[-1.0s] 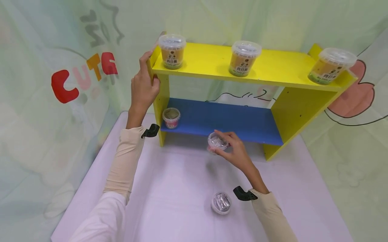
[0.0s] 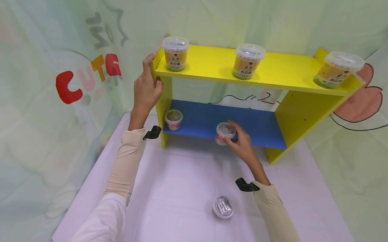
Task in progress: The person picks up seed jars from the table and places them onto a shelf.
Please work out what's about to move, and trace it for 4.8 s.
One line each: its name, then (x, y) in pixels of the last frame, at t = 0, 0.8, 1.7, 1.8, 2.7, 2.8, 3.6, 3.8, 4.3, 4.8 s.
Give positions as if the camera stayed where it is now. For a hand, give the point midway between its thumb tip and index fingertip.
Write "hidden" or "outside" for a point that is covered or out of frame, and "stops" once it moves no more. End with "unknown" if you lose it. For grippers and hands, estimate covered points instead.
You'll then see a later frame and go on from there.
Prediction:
right hand: (234, 130) (235, 127) (234, 124) (234, 124) (234, 124) (235, 124) (242, 130) (243, 132) (238, 141) (224, 170)

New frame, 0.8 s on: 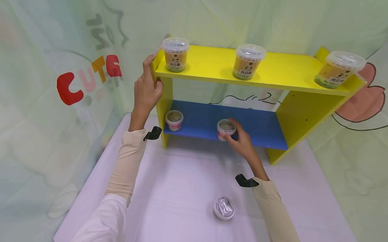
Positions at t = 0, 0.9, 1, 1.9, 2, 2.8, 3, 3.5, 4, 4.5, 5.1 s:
right hand: (236, 127) (234, 124) (235, 125) (235, 124) (235, 124) (243, 130) (243, 132) (239, 141) (225, 170) (224, 197) (226, 205)

